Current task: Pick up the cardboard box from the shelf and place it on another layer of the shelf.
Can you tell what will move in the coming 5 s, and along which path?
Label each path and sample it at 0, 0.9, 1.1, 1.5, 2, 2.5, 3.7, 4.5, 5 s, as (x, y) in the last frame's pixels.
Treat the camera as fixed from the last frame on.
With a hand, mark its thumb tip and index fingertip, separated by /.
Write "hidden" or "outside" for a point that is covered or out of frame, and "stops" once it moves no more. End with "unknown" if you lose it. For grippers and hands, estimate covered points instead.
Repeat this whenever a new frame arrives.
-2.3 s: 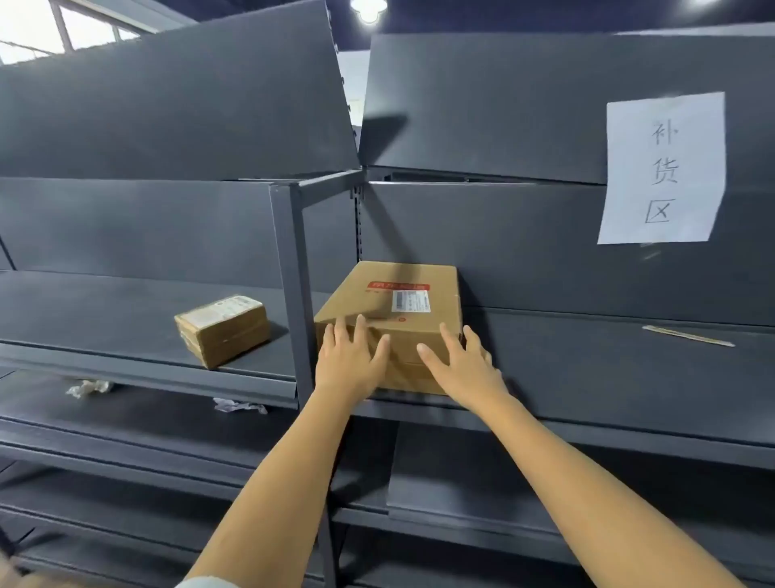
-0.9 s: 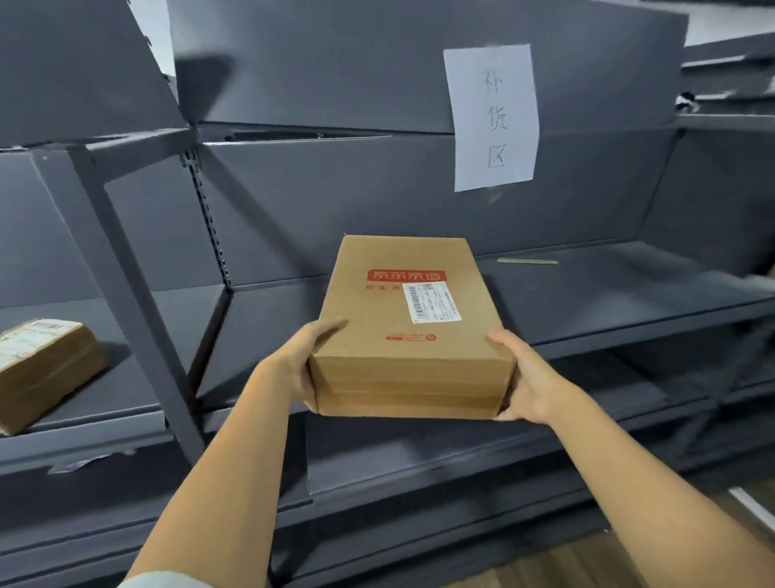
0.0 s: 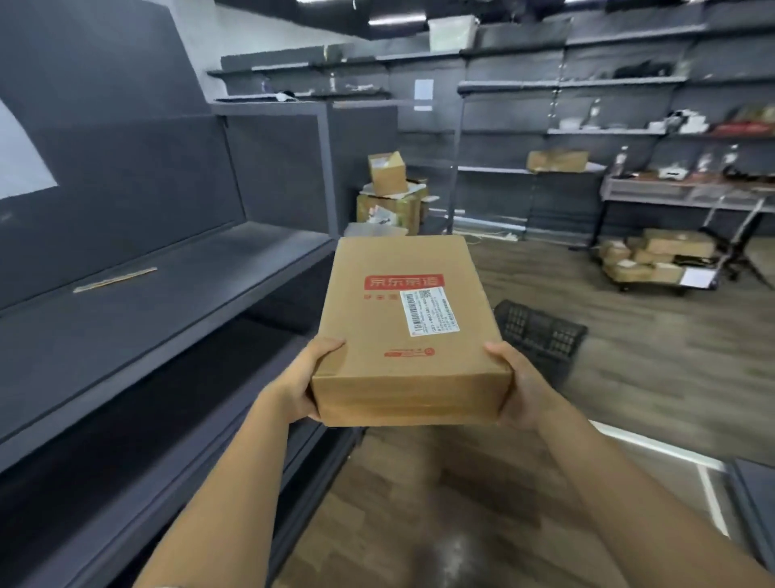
cardboard box with red logo: (408, 327) (469, 302) (465, 289) (465, 263) (462, 239) (429, 225) (356, 242) (337, 257) (337, 255)
left hand: (344, 339)/(346, 353) (425, 311)/(421, 314) (423, 298)/(420, 304) (433, 271)/(429, 279) (439, 248)/(433, 256) (408, 235)/(404, 239) (354, 255)/(349, 264) (333, 269)/(321, 276) (332, 270)/(319, 277)
right hand: (475, 341)/(461, 353) (516, 330)/(509, 332) (508, 315)/(504, 320) (500, 276)/(499, 287) (496, 250)/(488, 257) (460, 233)/(455, 240) (378, 238)/(372, 245) (359, 253)/(355, 259) (359, 248)/(354, 254)

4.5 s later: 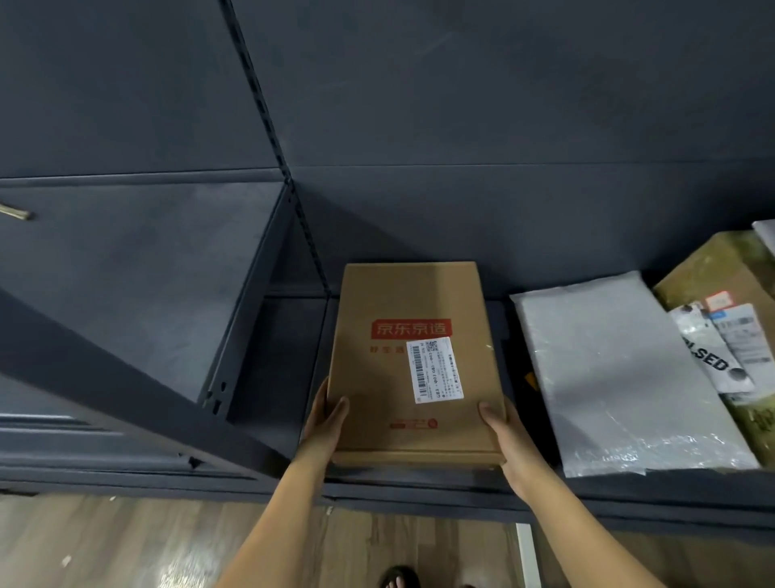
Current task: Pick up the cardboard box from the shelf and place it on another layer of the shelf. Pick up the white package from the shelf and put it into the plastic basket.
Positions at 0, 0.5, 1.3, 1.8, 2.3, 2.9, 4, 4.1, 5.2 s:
cardboard box with red logo: (414, 361) (414, 360) (415, 377) stops
large white bubble mailer: (624, 373) (624, 373) (624, 376) (687, 279) (600, 281) (491, 351) (483, 342) (500, 373) outside
left hand: (347, 391)/(334, 372) (347, 388)/(333, 370) (341, 392)/(325, 398) (359, 364)/(326, 355) (410, 283)/(422, 263) (435, 165)/(429, 140) (317, 223)/(297, 193) (354, 228)/(334, 202) outside
right hand: (475, 399)/(480, 387) (476, 393)/(482, 380) (646, 469)/(604, 390) outside outside/(758, 293) (731, 280)/(727, 193) (722, 349)/(679, 308) (690, 362)/(664, 310) unknown

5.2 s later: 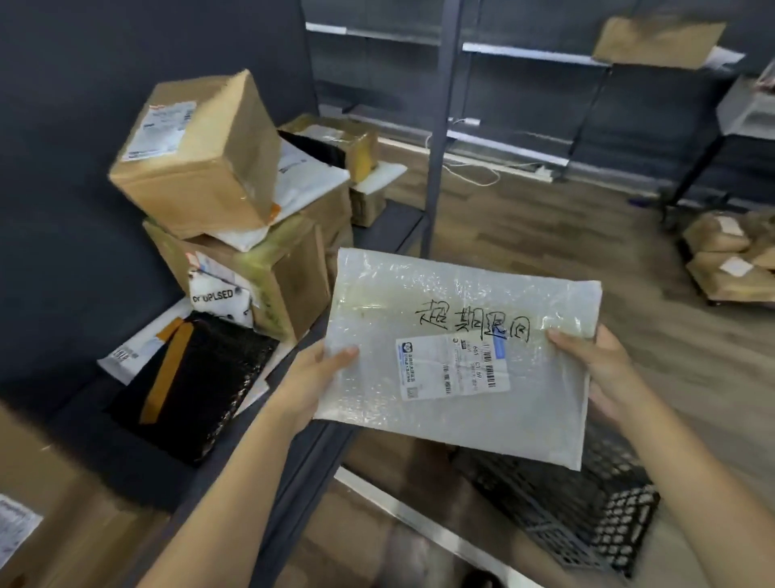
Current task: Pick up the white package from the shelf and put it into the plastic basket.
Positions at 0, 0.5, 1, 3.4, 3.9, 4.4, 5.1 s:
large white bubble mailer: (460, 354) (639, 383) (645, 419) (519, 459) (517, 456) (474, 460) (463, 453)
left hand: (355, 349)/(363, 343) (560, 393)/(561, 385) (588, 451)/(581, 439) (513, 470)/(519, 477) (496, 472)/(493, 479) (443, 477)/(436, 471) (456, 466)/(432, 452)
right hand: (544, 331)/(544, 313) (726, 421)/(750, 418) (727, 427)/(753, 413) (520, 491)/(526, 482) unknown

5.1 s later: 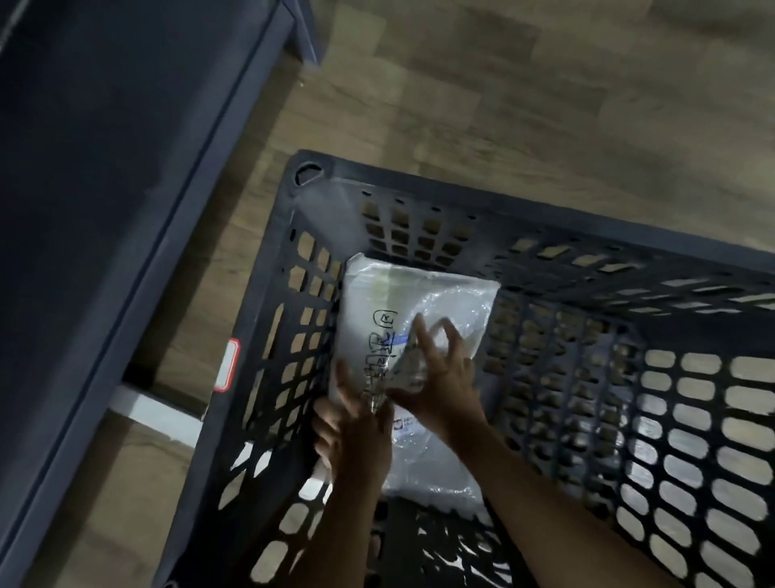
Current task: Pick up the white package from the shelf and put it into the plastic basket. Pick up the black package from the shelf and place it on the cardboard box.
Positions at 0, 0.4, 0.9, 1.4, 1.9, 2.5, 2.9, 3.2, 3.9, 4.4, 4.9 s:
left hand: (396, 395)/(334, 364) (410, 384)/(351, 348) (412, 451)/(365, 378) unknown
right hand: (387, 394)/(418, 312) (402, 393)/(420, 317) (415, 530)/(456, 434) unknown

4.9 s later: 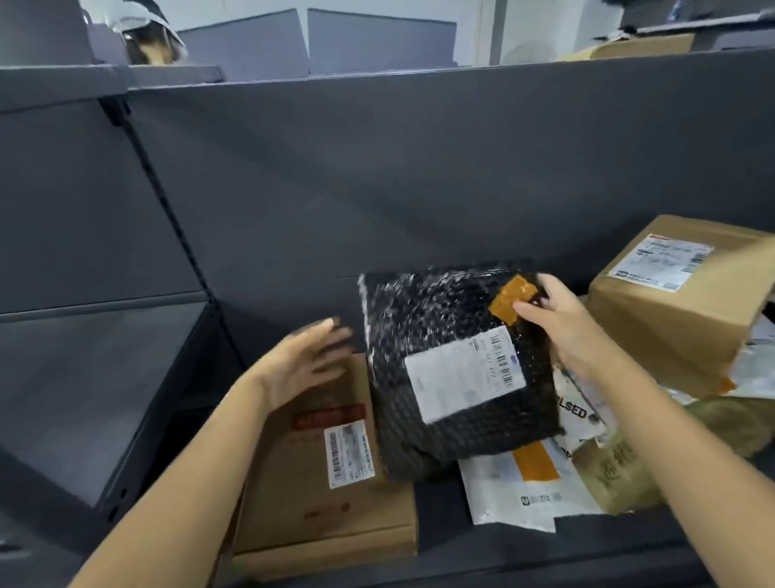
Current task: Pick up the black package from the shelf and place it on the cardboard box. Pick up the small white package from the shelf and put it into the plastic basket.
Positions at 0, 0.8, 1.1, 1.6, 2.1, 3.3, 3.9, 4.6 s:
black bubble mailer: (460, 367) (324, 420) (322, 415) (324, 402) stops
small white package with orange tape: (530, 463) (530, 463) (530, 463) (530, 463) (530, 463) (515, 416) (485, 415) (474, 387)
left hand: (340, 328)/(353, 324) (264, 451)/(251, 444) (297, 453)/(271, 425) (295, 429)/(276, 409) (405, 428)/(405, 415) (421, 456)/(422, 433) (462, 430)/(452, 383) (430, 378)/(433, 374)
right hand: (508, 305)/(506, 282) (359, 435)/(374, 394) (344, 459)/(359, 412) (344, 444)/(360, 398) (491, 478)/(520, 452) (523, 525)/(519, 490) (518, 412)/(521, 420) (517, 382)/(513, 373)

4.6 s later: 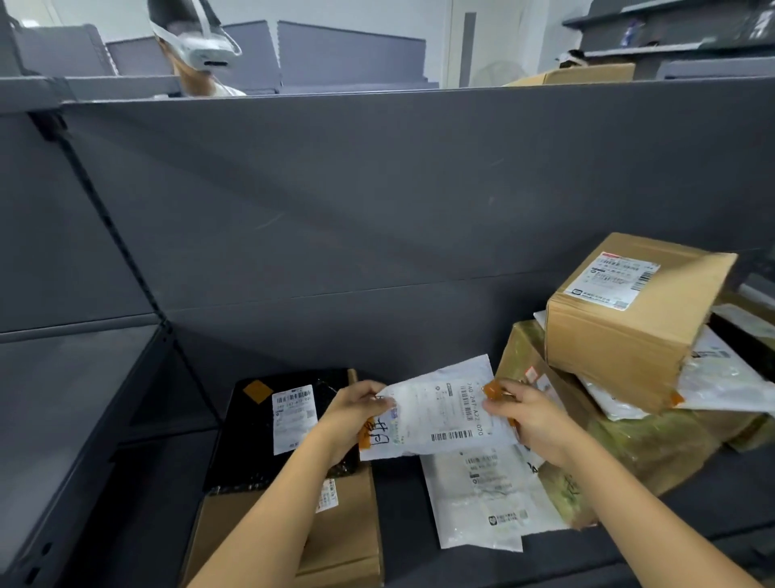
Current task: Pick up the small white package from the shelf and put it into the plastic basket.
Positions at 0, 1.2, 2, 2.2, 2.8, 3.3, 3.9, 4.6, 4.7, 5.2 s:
small white package with orange tape: (434, 412) outside outside outside outside outside outside outside outside hidden
left hand: (393, 401)/(396, 397) outside/(560, 582) outside outside outside outside outside outside outside (537, 562)/(530, 554)
right hand: (479, 402)/(476, 393) (645, 576)/(639, 567) outside outside outside outside outside outside outside (605, 570)/(583, 563)

